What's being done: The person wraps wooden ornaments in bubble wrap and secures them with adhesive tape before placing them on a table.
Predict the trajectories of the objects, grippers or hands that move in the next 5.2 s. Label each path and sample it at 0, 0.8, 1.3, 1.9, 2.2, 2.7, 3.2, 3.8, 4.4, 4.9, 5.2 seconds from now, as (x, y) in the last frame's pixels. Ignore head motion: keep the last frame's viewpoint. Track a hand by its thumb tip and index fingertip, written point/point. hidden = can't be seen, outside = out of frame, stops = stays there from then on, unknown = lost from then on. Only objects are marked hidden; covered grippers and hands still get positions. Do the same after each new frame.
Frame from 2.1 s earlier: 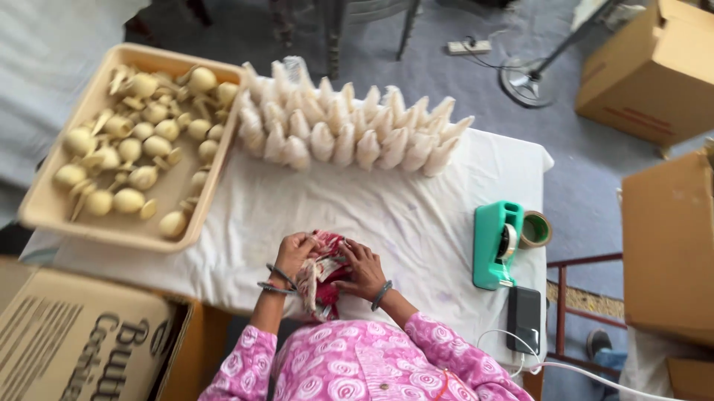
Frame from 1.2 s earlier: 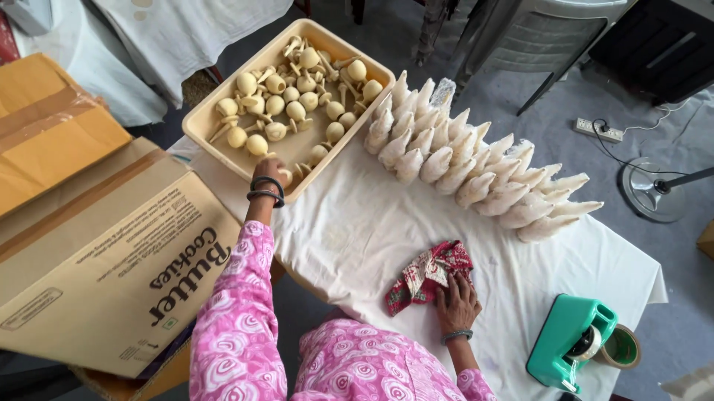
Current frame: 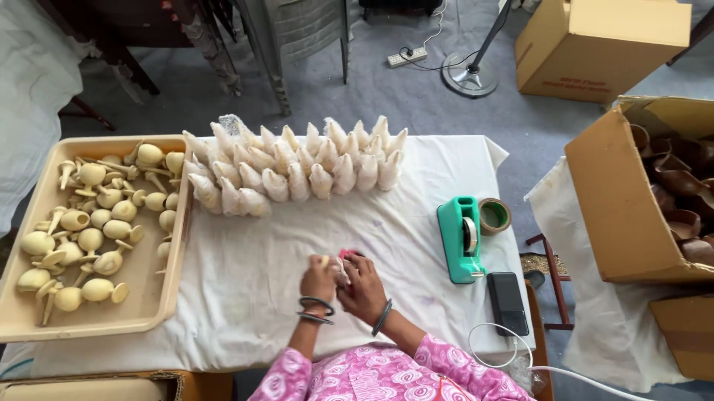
red and white patterned cloth: (344, 267) (396, 270) (392, 274) (389, 250) (390, 263) (390, 285) (381, 280) (384, 286) (390, 301) (389, 301) (386, 290)
goblet-shaped wooden ornament body: (334, 265) (364, 261) (384, 258) (374, 247) (376, 254) (368, 268) (373, 265) (359, 267) (384, 271) (381, 274) (378, 269)
left hand: (333, 262)/(322, 262) (368, 251)/(375, 260) (370, 250)/(378, 260) (369, 247)/(383, 249) (360, 254)/(365, 261) (354, 260)/(361, 266) (354, 267)/(351, 260) (368, 262)/(364, 261) (394, 272)/(383, 257) (398, 282)/(383, 260) (395, 276)/(375, 262)
right hand: (342, 288)/(344, 264) (387, 283)/(385, 264) (397, 249)/(395, 243) (378, 256)/(387, 235) (385, 249)/(392, 248) (378, 269)/(379, 265) (369, 279)/(373, 262) (374, 278)/(375, 270) (377, 292)/(370, 274) (379, 290)/(374, 273) (380, 282)/(377, 268)

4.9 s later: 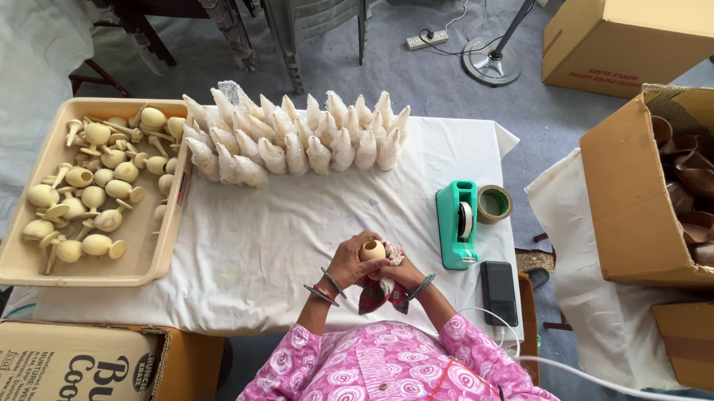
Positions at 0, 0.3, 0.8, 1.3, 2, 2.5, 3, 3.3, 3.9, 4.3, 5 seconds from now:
red and white patterned cloth: (383, 282) (381, 272) (394, 256) (372, 247) (369, 251) (372, 253) (368, 254) (377, 251) (365, 257) (377, 251) (372, 266)
goblet-shaped wooden ornament body: (373, 252) (371, 247) (339, 223) (357, 240) (354, 247) (347, 250) (363, 257) (363, 257) (349, 250) (359, 240) (364, 232)
left hand: (390, 261)/(378, 240) (388, 256)/(371, 241) (337, 223)/(340, 219) (369, 250)/(357, 224) (334, 233)/(349, 242) (335, 245)/(343, 253) (365, 258)/(364, 258) (351, 257)/(356, 253) (328, 239)/(336, 231) (372, 245)/(364, 232) (368, 236)/(363, 214)
right hand: (373, 270)/(369, 254) (375, 263)/(375, 249) (389, 241)/(389, 241) (364, 262)/(366, 225) (356, 251)/(359, 238) (370, 245)/(371, 241) (358, 253)/(358, 247) (370, 238)/(367, 240) (353, 268)/(353, 247) (363, 258)/(370, 241) (368, 255)/(370, 241)

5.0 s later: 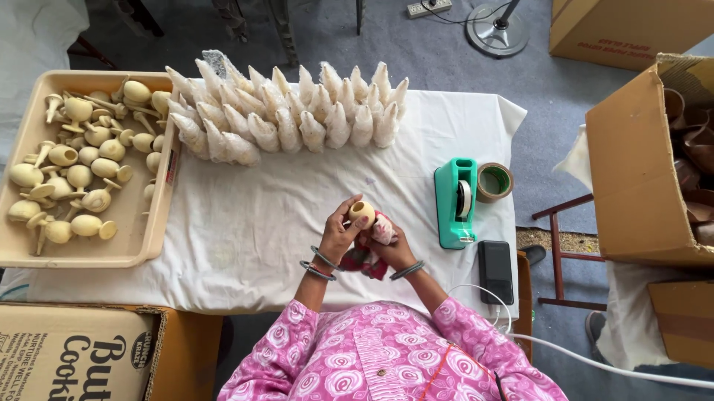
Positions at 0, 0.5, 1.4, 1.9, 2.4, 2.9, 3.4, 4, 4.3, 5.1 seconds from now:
red and white patterned cloth: (369, 247) (378, 252) (383, 227) (373, 237) (370, 242) (378, 240) (376, 255) (383, 249) (389, 258) (394, 254)
goblet-shaped wooden ornament body: (360, 213) (368, 222) (343, 221) (357, 232) (357, 240) (358, 240) (370, 226) (358, 219) (353, 194) (375, 192)
left hand: (365, 217)/(360, 195) (376, 233)/(360, 201) (351, 224)/(337, 209) (364, 242)/(355, 216) (344, 220)/(365, 232) (342, 214)/(365, 218) (374, 225)/(374, 215) (366, 225)/(356, 208) (362, 203)/(349, 182) (341, 209)/(337, 212)
right hand: (365, 237)/(368, 222) (374, 239)/(374, 220) (392, 216)/(385, 216) (370, 239)/(368, 229) (360, 255)/(361, 223) (376, 224)/(375, 225) (365, 247)/(365, 240) (378, 241)/(378, 239) (380, 257)/(382, 254) (383, 254)/(390, 243)

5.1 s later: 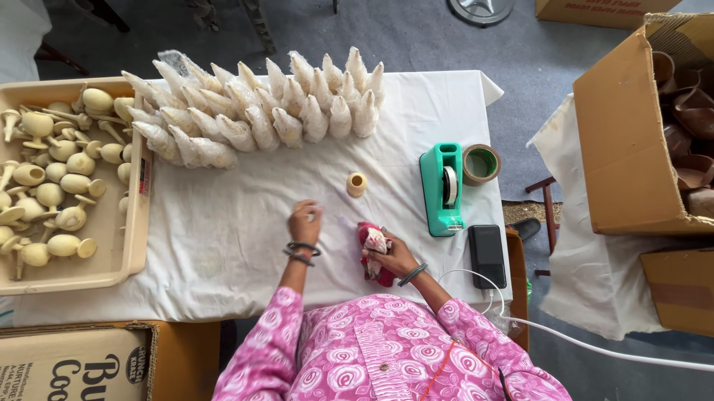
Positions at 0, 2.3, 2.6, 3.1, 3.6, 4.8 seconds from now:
red and white patterned cloth: (376, 251) (363, 247) (360, 248) (364, 246) (367, 254) (339, 222)
right hand: (365, 253)/(372, 240) (360, 247)/(370, 238) (358, 243)/(369, 232) (362, 237)/(374, 233) (365, 249)/(375, 237) (339, 235)/(340, 214)

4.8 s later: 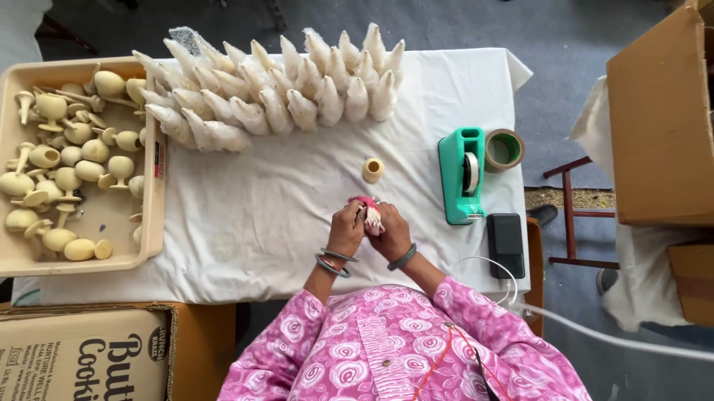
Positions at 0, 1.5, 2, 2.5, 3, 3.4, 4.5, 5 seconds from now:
red and white patterned cloth: (368, 215) (404, 214) (393, 213) (399, 209) (399, 200) (392, 201) (385, 219) (393, 207)
slender wooden spire lid: hidden (387, 188) (374, 195) (373, 211) (370, 205) (369, 215) hidden (380, 200)
left hand: (362, 206)/(360, 204) (386, 203)/(386, 194) (385, 203)/(387, 197) (383, 206)/(383, 207) (375, 205)/(374, 191) (373, 213)/(370, 202) (363, 201)/(376, 222) (374, 211)/(363, 204)
right hand: (367, 228)/(370, 207) (400, 202)/(400, 197) (389, 211)/(389, 201) (392, 213)/(402, 196) (398, 203)/(402, 196) (384, 194)/(385, 190) (377, 221)/(380, 209) (389, 208)/(388, 201)

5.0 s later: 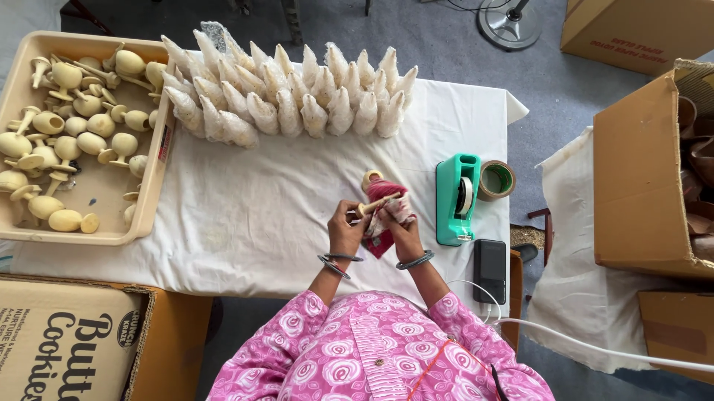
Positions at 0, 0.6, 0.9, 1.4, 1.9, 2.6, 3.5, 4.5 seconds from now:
red and white patterned cloth: (386, 214) (392, 222) (402, 217) (377, 228) (383, 234) (402, 238) stops
slender wooden spire lid: (376, 204) (367, 222) (382, 217) (378, 208) (362, 214) (373, 208) (412, 175) (388, 171)
left hand: (369, 213)/(359, 205) (362, 211)/(374, 217) (374, 216)/(378, 222) (366, 211)/(377, 233) (371, 210)/(369, 213) (379, 206)/(382, 202) (391, 194)/(378, 170) (390, 189)/(378, 169)
right hand: (384, 212)/(383, 205) (391, 215)/(391, 210) (405, 203)/(406, 202) (372, 223)/(371, 225) (375, 234)/(377, 224) (375, 220)/(376, 206) (401, 176)/(405, 170) (381, 176)/(382, 168)

